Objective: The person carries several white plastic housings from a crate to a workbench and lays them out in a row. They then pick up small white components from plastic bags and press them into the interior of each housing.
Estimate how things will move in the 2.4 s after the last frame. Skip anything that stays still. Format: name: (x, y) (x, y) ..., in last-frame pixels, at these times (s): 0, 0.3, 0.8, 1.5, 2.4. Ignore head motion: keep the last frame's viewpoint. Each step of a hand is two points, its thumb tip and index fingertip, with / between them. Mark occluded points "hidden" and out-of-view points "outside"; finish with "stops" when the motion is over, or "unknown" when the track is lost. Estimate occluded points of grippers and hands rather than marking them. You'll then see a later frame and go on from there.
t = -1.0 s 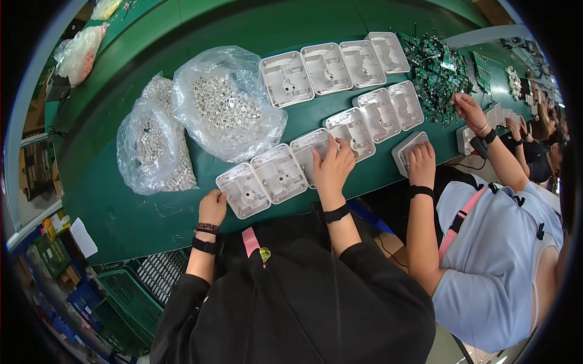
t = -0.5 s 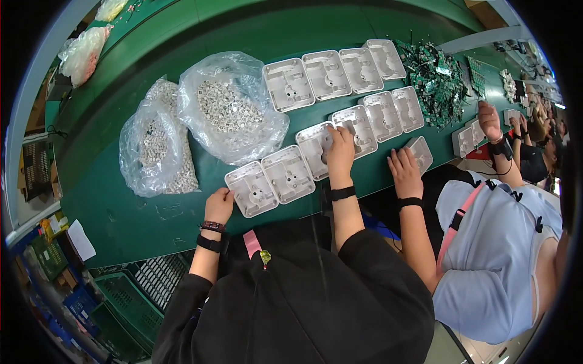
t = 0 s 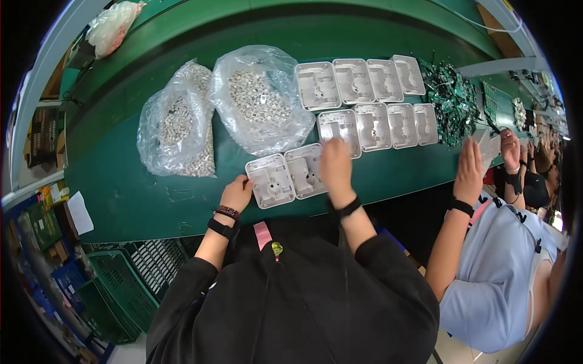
white plastic housing: (271, 181) (268, 182) (313, 175) hidden hidden
white plastic housing: (308, 170) (308, 170) (358, 162) hidden hidden
left hand: (251, 181)/(246, 182) (255, 181)/(249, 183) (298, 176)/(290, 177) (236, 205)/(238, 204) (136, 273)/(126, 262)
right hand: (325, 151)/(328, 142) (284, 177)/(290, 173) (334, 166)/(339, 166) (393, 112)/(399, 111) (137, 251)/(136, 253)

